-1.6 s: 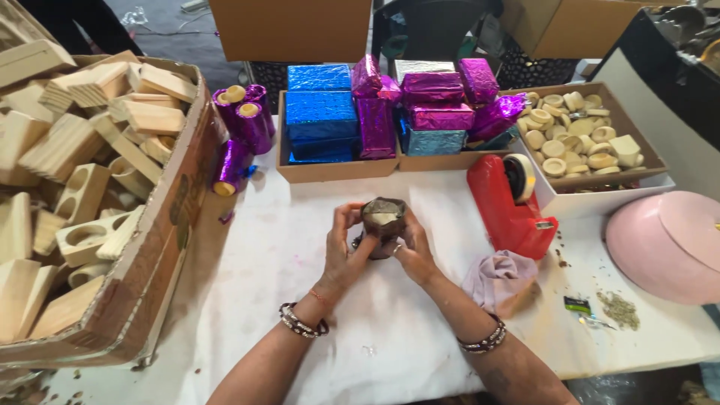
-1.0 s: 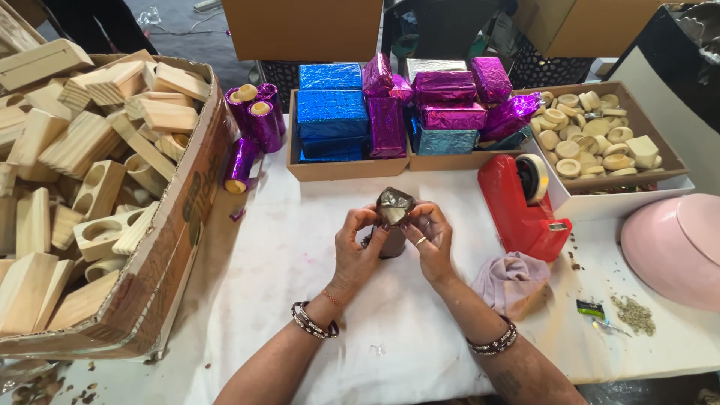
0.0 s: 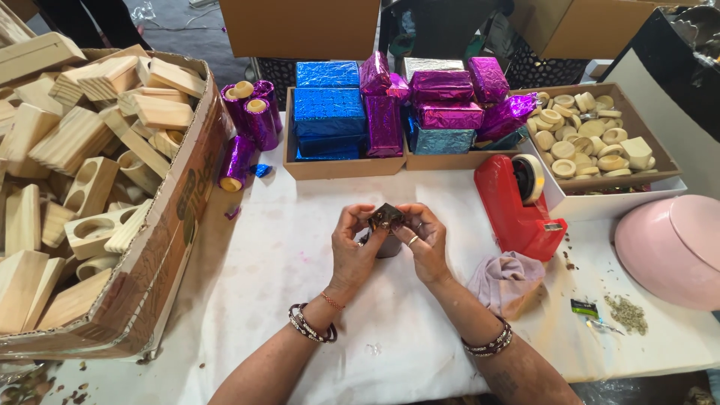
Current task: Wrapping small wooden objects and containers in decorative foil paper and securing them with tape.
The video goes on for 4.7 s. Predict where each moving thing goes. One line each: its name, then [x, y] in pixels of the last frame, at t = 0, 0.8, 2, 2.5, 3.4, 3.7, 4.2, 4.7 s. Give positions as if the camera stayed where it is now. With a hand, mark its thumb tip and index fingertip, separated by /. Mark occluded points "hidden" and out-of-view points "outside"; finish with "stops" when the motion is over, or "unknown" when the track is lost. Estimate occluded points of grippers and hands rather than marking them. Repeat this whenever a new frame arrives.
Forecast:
left hand: [385, 226]/[371, 208] [385, 227]/[379, 222] [381, 225]/[381, 219] [380, 227]/[379, 218] [381, 233]/[385, 221] stops
right hand: [399, 227]/[399, 210] [401, 227]/[404, 210] [395, 228]/[399, 214] [387, 235]/[394, 217] [390, 231]/[396, 223] stops

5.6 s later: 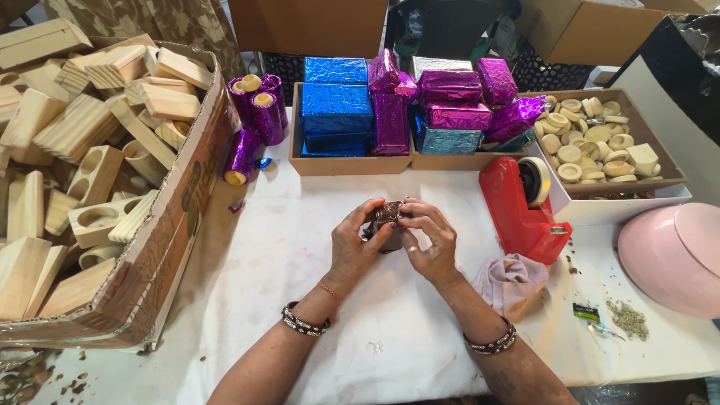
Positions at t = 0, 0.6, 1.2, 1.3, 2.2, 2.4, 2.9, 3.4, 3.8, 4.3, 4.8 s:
strip of clear tape: hidden hidden hidden hidden hidden hidden hidden [548, 202] [552, 211] [557, 238] [557, 236]
right hand: [403, 228]/[404, 224] [401, 219]/[404, 201] [402, 218]/[410, 199] [406, 216]/[411, 196] [418, 209]/[418, 192] [494, 200]/[492, 191] [553, 219]/[550, 222] [554, 211]/[550, 213] [557, 218]/[556, 214] [558, 233]/[564, 235] [556, 236]/[561, 234]

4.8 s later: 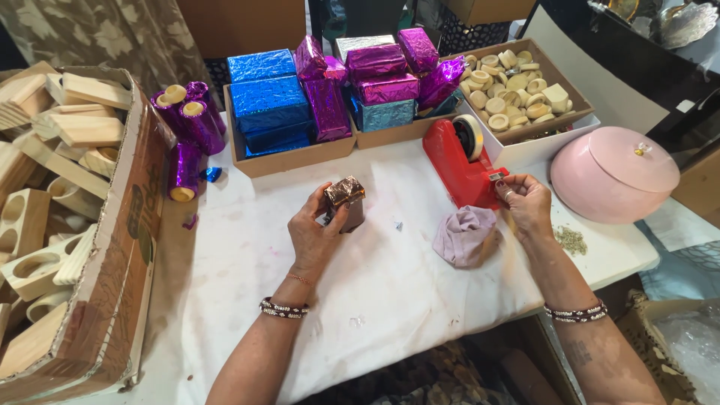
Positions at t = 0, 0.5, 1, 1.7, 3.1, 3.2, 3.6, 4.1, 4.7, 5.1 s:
strip of clear tape: [499, 183] [500, 183] [502, 184] [512, 189] [384, 210] [366, 206] [356, 203] [356, 203] [356, 206] hidden
left hand: [344, 208]/[330, 182] [344, 207]/[329, 181] [344, 208]/[330, 182] [343, 208]/[329, 183] [346, 208]/[331, 183] [347, 208]/[330, 182] [348, 208]/[331, 183] [346, 211]/[333, 186] [346, 208]/[331, 186] [323, 195]/[313, 181]
right hand: [499, 183]/[503, 181] [502, 184]/[506, 182] [504, 186]/[508, 184] [522, 186]/[514, 191] [392, 216]/[392, 206] [373, 210]/[373, 206] [361, 204]/[359, 204] [362, 204]/[364, 204] [357, 207]/[365, 209] [365, 193]/[366, 188]

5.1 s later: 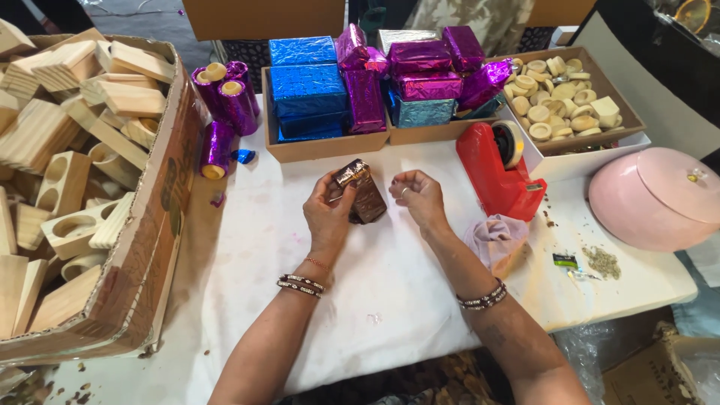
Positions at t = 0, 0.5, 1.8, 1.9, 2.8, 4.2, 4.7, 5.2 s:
wooden block in bronze foil: [360, 191] [349, 186] [402, 164] [402, 166] [365, 193] [365, 183] stops
left hand: [352, 186]/[342, 171] [328, 177]/[325, 168] [345, 179]/[369, 202] [347, 179]/[367, 201] [376, 202]/[361, 176] [367, 203]/[360, 174] [358, 202]/[348, 182] [358, 201]/[353, 181]
right hand: [392, 188]/[394, 183] [387, 176]/[380, 181] [417, 161]/[402, 154] [422, 159]/[402, 152] [371, 206]/[373, 169] [382, 197]/[374, 167] stops

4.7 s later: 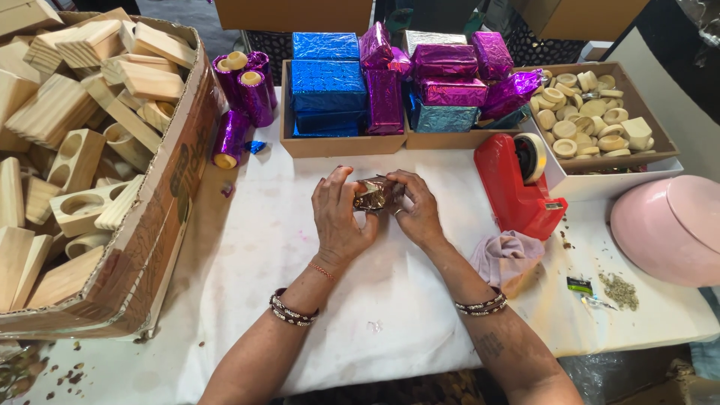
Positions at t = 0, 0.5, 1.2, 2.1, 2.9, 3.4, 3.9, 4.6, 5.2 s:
left hand: [369, 211]/[360, 190] [368, 210]/[365, 190] [369, 201]/[363, 192] [363, 210]/[359, 186] [370, 208]/[354, 189] [362, 207]/[359, 198] [374, 202]/[359, 182] [373, 194]/[363, 175] [370, 197]/[362, 193]

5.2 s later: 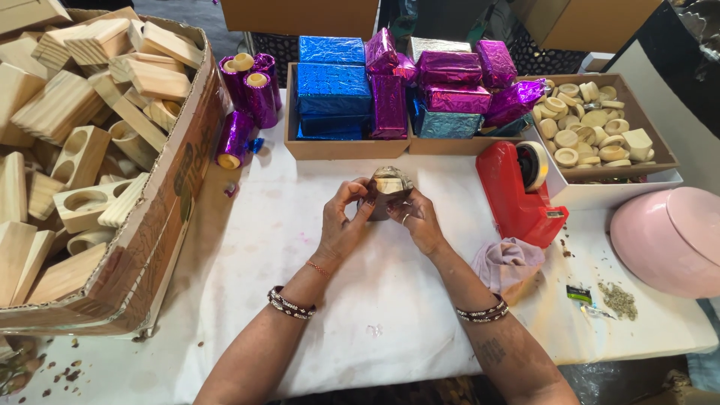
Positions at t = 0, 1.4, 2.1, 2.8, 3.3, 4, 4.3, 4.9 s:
left hand: [374, 201]/[366, 197] [376, 202]/[371, 195] [377, 207]/[373, 199] [380, 206]/[371, 200] [379, 207]/[375, 182] [377, 202]/[382, 195] stops
right hand: [394, 211]/[388, 190] [392, 205]/[402, 192] [401, 198]/[398, 196] [397, 199]/[403, 188] [396, 205]/[393, 187] [397, 203]/[398, 197] [397, 205]/[398, 198] [392, 212]/[390, 195]

